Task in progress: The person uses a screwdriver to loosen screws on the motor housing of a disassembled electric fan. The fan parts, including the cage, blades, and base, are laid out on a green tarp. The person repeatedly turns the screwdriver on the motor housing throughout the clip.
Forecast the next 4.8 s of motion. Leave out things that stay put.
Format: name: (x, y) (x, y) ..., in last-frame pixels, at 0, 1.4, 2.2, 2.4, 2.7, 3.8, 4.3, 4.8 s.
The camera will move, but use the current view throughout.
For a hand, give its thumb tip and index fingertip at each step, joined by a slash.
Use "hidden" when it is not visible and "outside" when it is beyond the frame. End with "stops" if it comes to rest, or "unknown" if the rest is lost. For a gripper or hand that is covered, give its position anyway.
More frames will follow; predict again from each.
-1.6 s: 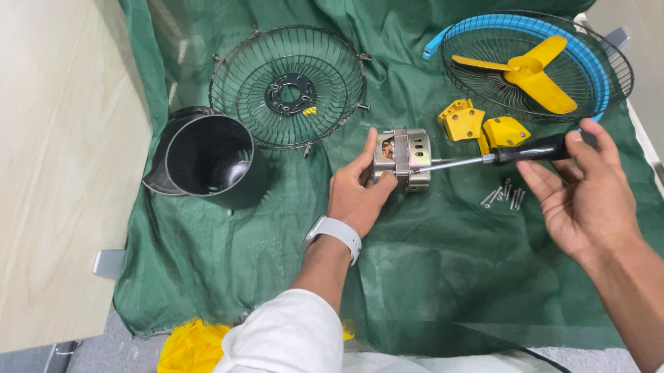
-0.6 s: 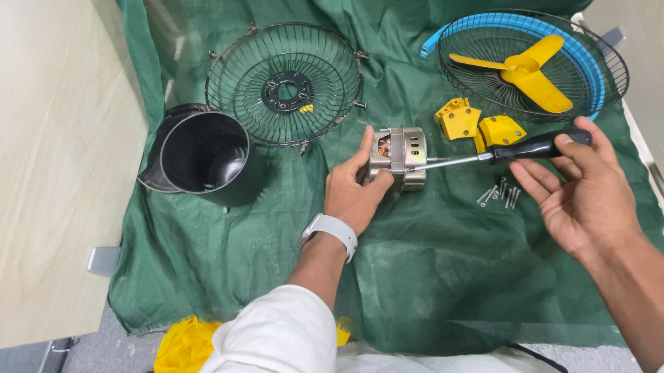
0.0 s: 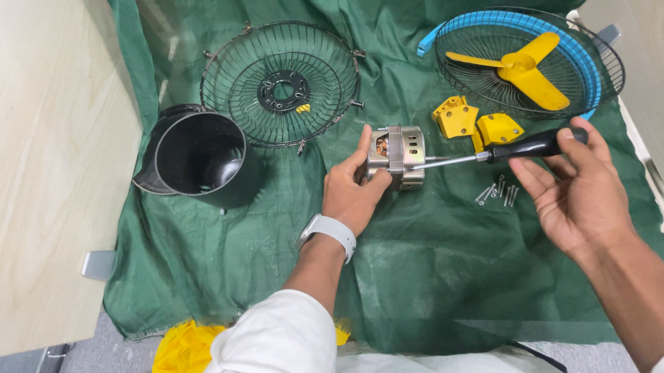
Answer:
right hand: (564, 137)/(575, 119) (569, 140)/(579, 115) (562, 135)/(573, 117) (564, 144)/(579, 116) (565, 142)/(576, 120) (564, 146)/(570, 126) (558, 146)/(576, 116) (558, 151)/(578, 123)

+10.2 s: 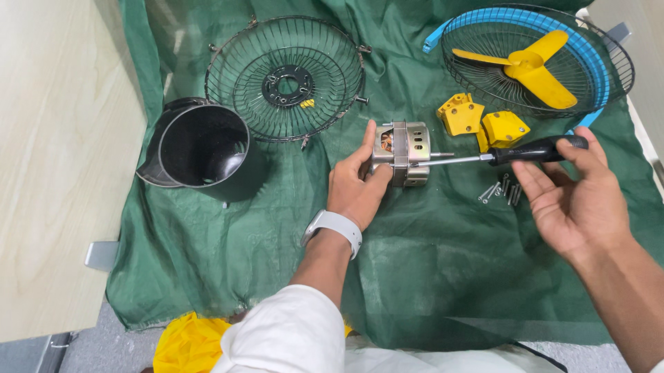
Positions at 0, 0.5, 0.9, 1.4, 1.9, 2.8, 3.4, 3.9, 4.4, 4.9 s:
right hand: (563, 148)/(581, 129) (567, 151)/(580, 124) (565, 147)/(583, 130) (565, 147)/(582, 127) (569, 150)/(585, 121) (560, 156)/(580, 134) (569, 148)/(584, 136) (567, 155)/(580, 131) (563, 162)/(585, 136) (568, 166)/(584, 140)

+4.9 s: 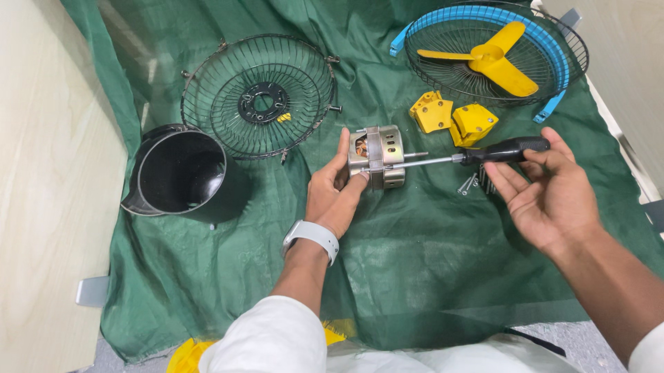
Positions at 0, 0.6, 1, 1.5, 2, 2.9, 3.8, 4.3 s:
right hand: (532, 157)/(545, 130) (533, 147)/(538, 132) (528, 148)/(543, 128) (529, 140)/(540, 127) (533, 142)/(540, 132) (534, 148)/(545, 127) (537, 148)/(547, 124) (529, 154)/(548, 126)

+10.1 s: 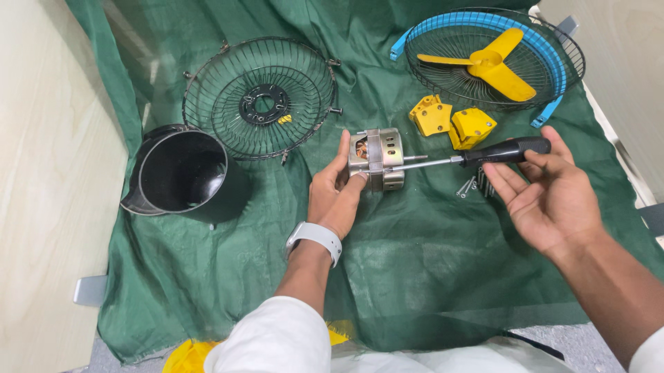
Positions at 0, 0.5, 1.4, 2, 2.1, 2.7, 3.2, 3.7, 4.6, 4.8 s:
right hand: (532, 156)/(545, 127) (532, 154)/(546, 130) (536, 142)/(541, 131) (532, 142)/(542, 129) (533, 150)/(544, 127) (533, 152)/(541, 130) (530, 147)/(540, 130) (533, 144)/(541, 130) (530, 149)/(540, 129) (530, 150)/(541, 129)

